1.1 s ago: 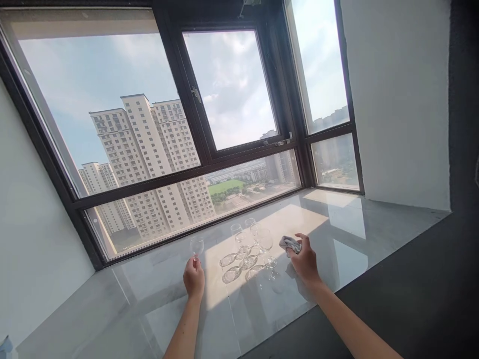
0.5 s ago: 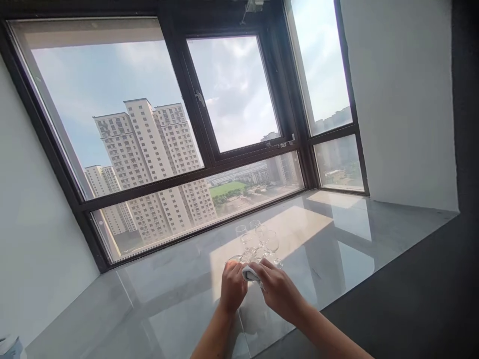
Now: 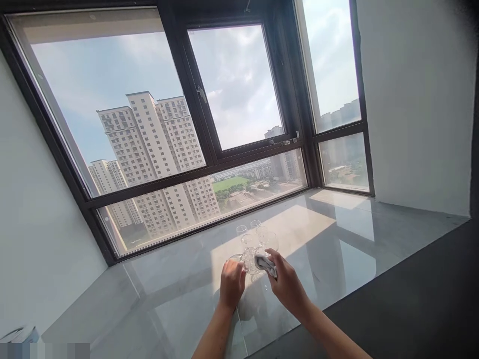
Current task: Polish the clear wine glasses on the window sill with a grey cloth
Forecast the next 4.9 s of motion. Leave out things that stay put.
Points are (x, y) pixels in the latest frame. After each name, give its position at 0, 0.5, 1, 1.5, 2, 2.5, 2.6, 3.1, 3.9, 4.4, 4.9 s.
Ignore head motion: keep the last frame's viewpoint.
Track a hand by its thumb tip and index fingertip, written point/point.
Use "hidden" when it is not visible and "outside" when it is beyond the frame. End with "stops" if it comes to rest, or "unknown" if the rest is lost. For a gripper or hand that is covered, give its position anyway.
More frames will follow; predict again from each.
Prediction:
grey cloth: (265, 264) (300, 262) (302, 263) stops
clear wine glass: (249, 261) (260, 263) (286, 269) (291, 269) (283, 275) (278, 277) (279, 278) (292, 289) (287, 289) (208, 275) (201, 266)
left hand: (240, 269)/(245, 271) (237, 268)/(241, 268) (253, 268)/(250, 283) (257, 269)/(254, 274) (241, 279)/(239, 291) (262, 292)/(261, 271) (262, 292)/(261, 273) (258, 288)/(255, 303) (270, 305)/(269, 289) (213, 292)/(213, 284) (208, 278)/(208, 277)
right hand: (272, 269)/(265, 253) (301, 268)/(300, 252) (308, 270)/(303, 253) stops

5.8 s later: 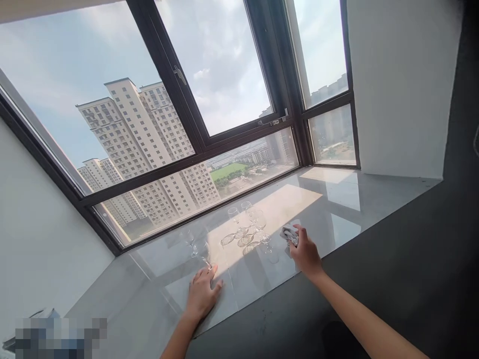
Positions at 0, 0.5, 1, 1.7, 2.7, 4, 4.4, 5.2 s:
clear wine glass: (204, 252) (189, 250) (191, 243) stops
clear wine glass: (251, 221) (251, 221) (251, 221) (244, 238) (181, 271) (188, 263) stops
clear wine glass: (260, 225) (260, 225) (260, 225) (260, 225) (260, 225) (259, 225) (251, 234) (204, 239)
left hand: (219, 280)/(217, 265) (200, 271)/(198, 260) (200, 266)/(199, 256) (243, 265)/(246, 259) (199, 297)/(194, 281) (267, 239)/(263, 229) (264, 260)/(262, 246) (222, 248)/(215, 246)

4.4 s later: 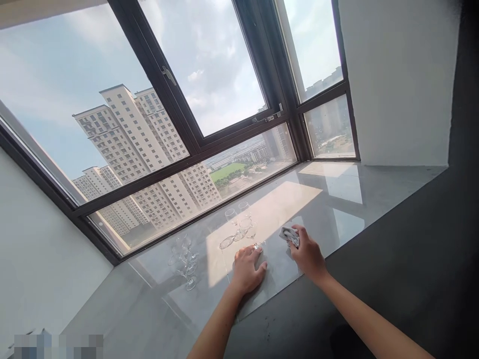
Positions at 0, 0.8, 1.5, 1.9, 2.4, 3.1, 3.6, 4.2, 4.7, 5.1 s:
clear wine glass: (249, 236) (202, 244) (201, 244) (201, 244) (201, 244) (201, 244) (201, 244) (201, 244) hidden hidden
clear wine glass: (232, 219) (232, 219) (233, 220) (232, 231) (204, 255) (204, 254) (204, 254) (204, 254) hidden hidden
clear wine glass: (245, 212) (245, 212) (245, 212) (245, 212) (245, 212) (245, 212) (249, 214) (215, 260) (209, 256) (208, 257)
left hand: (265, 263)/(262, 248) (221, 252)/(215, 250) (249, 241)/(243, 230) (250, 250)/(246, 240) (217, 269)/(213, 261) (248, 255)/(248, 246) (259, 230)/(257, 225) (229, 293)/(227, 276) (219, 267)/(214, 262) (214, 269)/(216, 266)

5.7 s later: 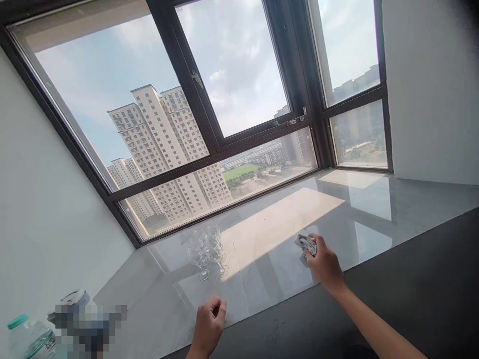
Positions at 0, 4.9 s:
grey cloth: (306, 243) (279, 286)
left hand: (226, 299)/(221, 316) (150, 273)/(162, 271)
right hand: (307, 247)/(306, 238) (298, 252)/(297, 238)

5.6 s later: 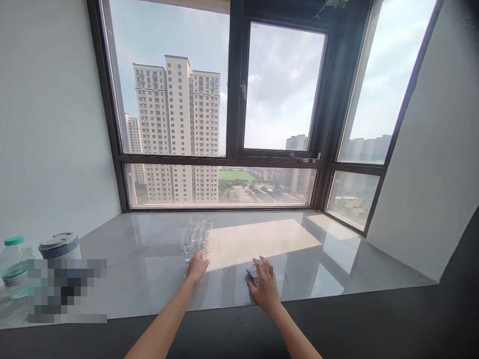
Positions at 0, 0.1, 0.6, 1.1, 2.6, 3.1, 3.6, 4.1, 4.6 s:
grey cloth: (254, 274) (254, 269) (248, 250) (241, 237) (251, 230) (251, 233) (245, 237) (253, 232) (247, 234)
clear wine glass: (203, 246) (203, 247) (235, 249) (229, 231) (238, 235) (239, 235) (234, 234) (237, 233) (233, 233)
left hand: (206, 260)/(203, 254) (206, 260)/(205, 254) (230, 254)/(232, 253) (225, 239)/(226, 236) (233, 244)/(235, 247) (233, 243)/(234, 248) (231, 241)/(232, 244) stops
right hand: (252, 279)/(252, 260) (253, 276)/(255, 258) (250, 251)/(255, 239) (244, 239)/(248, 228) (252, 232)/(261, 225) (252, 238)/(258, 230) (245, 242)/(248, 232) (254, 234)/(262, 226) (248, 236)/(252, 227)

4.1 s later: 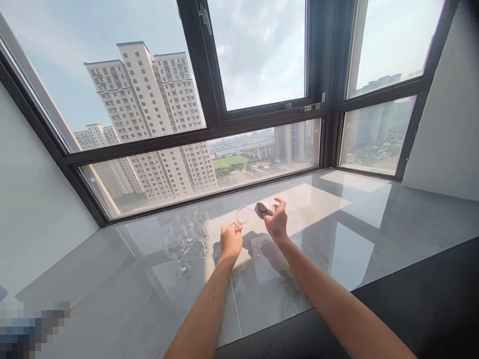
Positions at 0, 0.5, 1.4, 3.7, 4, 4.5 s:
grey cloth: (263, 210) (255, 215) (274, 207) hidden hidden hidden
clear wine glass: (242, 216) (237, 218) (254, 204) stops
left hand: (238, 228)/(242, 232) (239, 229)/(242, 229) (256, 220)/(257, 218) unknown
right hand: (264, 213)/(272, 200) (257, 217)/(260, 205) (275, 208)/(286, 200) unknown

